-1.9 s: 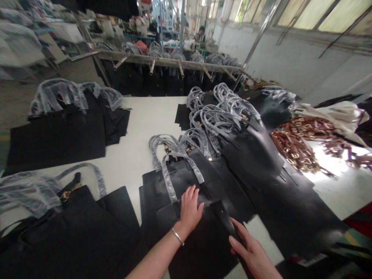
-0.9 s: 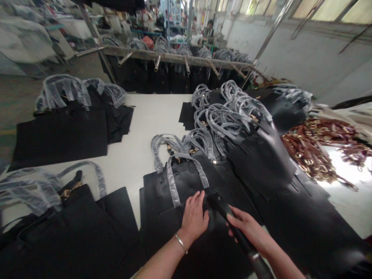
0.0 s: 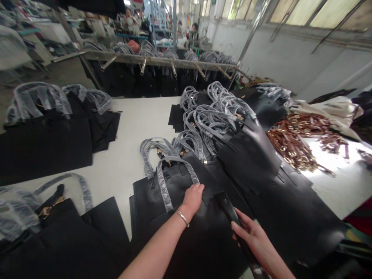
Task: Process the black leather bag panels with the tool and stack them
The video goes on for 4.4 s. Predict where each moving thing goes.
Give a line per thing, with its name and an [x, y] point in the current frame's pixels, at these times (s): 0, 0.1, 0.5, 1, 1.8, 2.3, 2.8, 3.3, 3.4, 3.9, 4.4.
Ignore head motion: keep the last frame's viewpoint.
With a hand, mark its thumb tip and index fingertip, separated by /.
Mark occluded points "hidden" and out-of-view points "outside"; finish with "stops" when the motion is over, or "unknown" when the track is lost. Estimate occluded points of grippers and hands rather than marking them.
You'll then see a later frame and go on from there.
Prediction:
black handheld nozzle tool with hose: [235, 221] [234, 221] [229, 220] [230, 212] [232, 204] [209, 231] [208, 226] [191, 235] [190, 231] [194, 238] [219, 228]
black leather bag panel with wrapped handle: [196, 243] [195, 243] [194, 241] [196, 239] [196, 240] [198, 250] [197, 248] [200, 245] stops
left hand: [201, 191]/[204, 190] [203, 191]/[204, 190] [204, 193]/[204, 190] [200, 197]/[203, 186] [199, 199]/[204, 188] [167, 237]/[165, 224] [169, 230]/[161, 213] [169, 212]/[169, 209] [170, 211]/[171, 208] [172, 211]/[174, 208] [182, 216]/[182, 210]
right hand: [231, 221]/[232, 209] [230, 222]/[230, 209] [226, 221]/[225, 208] [223, 204]/[221, 195] [226, 197]/[226, 190] [209, 233]/[206, 220] [204, 225]/[204, 211] [185, 238]/[188, 220] [184, 237]/[189, 219] [190, 236]/[190, 222] [219, 227]/[220, 217]

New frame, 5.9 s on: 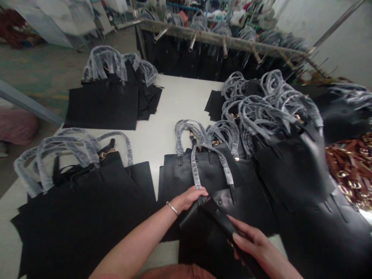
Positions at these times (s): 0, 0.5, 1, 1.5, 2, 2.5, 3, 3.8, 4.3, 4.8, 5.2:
black handheld nozzle tool with hose: [228, 229] [218, 225] [200, 221] [229, 218] [238, 240] [271, 268] [285, 270] [224, 227] [244, 217] [244, 215] [242, 232]
black leather bag panel with wrapped handle: [220, 236] [215, 230] [216, 231] [219, 236] [223, 249] outside [190, 238] [189, 230] stops
left hand: [209, 195]/[206, 196] [184, 213]/[181, 202] [185, 213]/[187, 203] [169, 193]/[184, 202] [164, 200]/[185, 205] [185, 216]/[191, 194] [211, 209]/[216, 206] [202, 208]/[195, 189] stops
right hand: [233, 230]/[224, 214] [224, 235]/[217, 217] [200, 227]/[195, 208] [231, 224]/[229, 206] [243, 259]/[239, 229] outside/[267, 250] outside/[281, 252] [221, 231]/[220, 213] [238, 215]/[239, 203] [240, 210]/[241, 200] [239, 234]/[238, 221]

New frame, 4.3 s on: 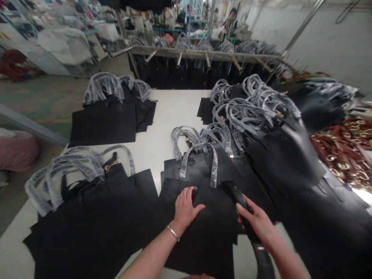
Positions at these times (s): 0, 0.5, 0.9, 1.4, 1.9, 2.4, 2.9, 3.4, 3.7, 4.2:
black handheld nozzle tool with hose: [242, 207] [242, 204] [242, 221] [232, 222] [216, 246] [217, 235] [220, 238] [219, 233] [219, 222] [224, 229]
black leather bag panel with wrapped handle: [195, 227] [193, 227] [194, 225] [193, 227] [194, 233] stops
left hand: [203, 204]/[194, 188] [203, 205]/[194, 188] [203, 204]/[194, 188] [194, 212]/[191, 199] [195, 230]/[194, 228] [197, 233]/[194, 223] [184, 218]/[187, 224] [190, 220]/[191, 215] [190, 220]/[191, 216] [186, 215]/[190, 216]
right hand: [235, 204]/[237, 195] [236, 200]/[238, 192] [239, 222]/[239, 212] [232, 230]/[229, 211] [218, 260]/[210, 234] [217, 248]/[213, 223] [222, 253]/[216, 226] [218, 246]/[212, 223] [218, 231]/[216, 212] [223, 239]/[220, 218]

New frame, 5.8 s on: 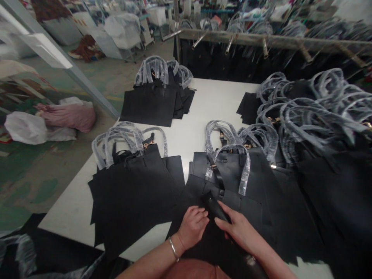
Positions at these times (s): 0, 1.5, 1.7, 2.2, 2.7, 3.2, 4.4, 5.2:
black handheld nozzle tool with hose: [220, 216] hidden [260, 242] [289, 257] [311, 269] outside [300, 276] [310, 240]
black leather bag panel with wrapped handle: [218, 229] [129, 204] [143, 189] stops
black leather bag panel with wrapped handle: [228, 174] [228, 174] [228, 174] [228, 174] [228, 174] [228, 174] [228, 174] [228, 206]
left hand: [205, 221]/[211, 222] [124, 173]/[117, 165] [188, 176]/[189, 169] [233, 185]/[237, 164] [234, 179]/[235, 161] [236, 176]/[237, 159] [260, 234]/[265, 227] [256, 276]/[267, 260]

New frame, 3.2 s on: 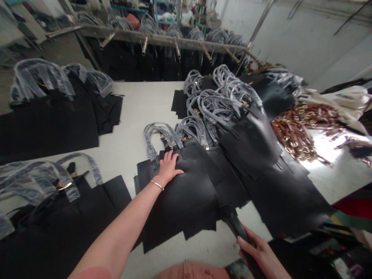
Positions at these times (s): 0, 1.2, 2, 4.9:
black handheld nozzle tool with hose: [239, 229] [235, 227] [235, 195] hidden
black leather bag panel with wrapped handle: [176, 194] [176, 194] [180, 203] [184, 206]
left hand: [182, 171]/[179, 155] [210, 211]/[212, 202] [211, 250]/[217, 229] [177, 177]/[180, 173]
right hand: [237, 233]/[235, 222] [233, 232]/[232, 219] [230, 197]/[231, 189] unknown

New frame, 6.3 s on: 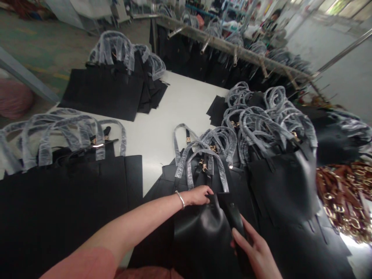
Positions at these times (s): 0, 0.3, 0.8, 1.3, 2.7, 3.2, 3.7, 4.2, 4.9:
black handheld nozzle tool with hose: [236, 223] [242, 221] [252, 231] [235, 232] [207, 226] [209, 210] [193, 216] [200, 220] [267, 254]
black leather bag panel with wrapped handle: [209, 235] [211, 236] [213, 240] [211, 238] [207, 235] [209, 233] [209, 230] [210, 235] outside
left hand: [208, 203]/[213, 197] [210, 205]/[213, 198] [212, 207]/[214, 198] [206, 212]/[208, 207] [193, 184]/[193, 188] [191, 183]/[190, 188] [181, 205]/[181, 200] [188, 206]/[189, 202] [319, 239]/[291, 199]
right hand: [230, 229]/[233, 214] [238, 228]/[240, 218] [242, 226]/[246, 218] [235, 244]/[237, 228] [206, 233]/[207, 216] [207, 217]/[209, 203] [193, 229]/[192, 207] [201, 232]/[200, 208] [266, 263]/[265, 241]

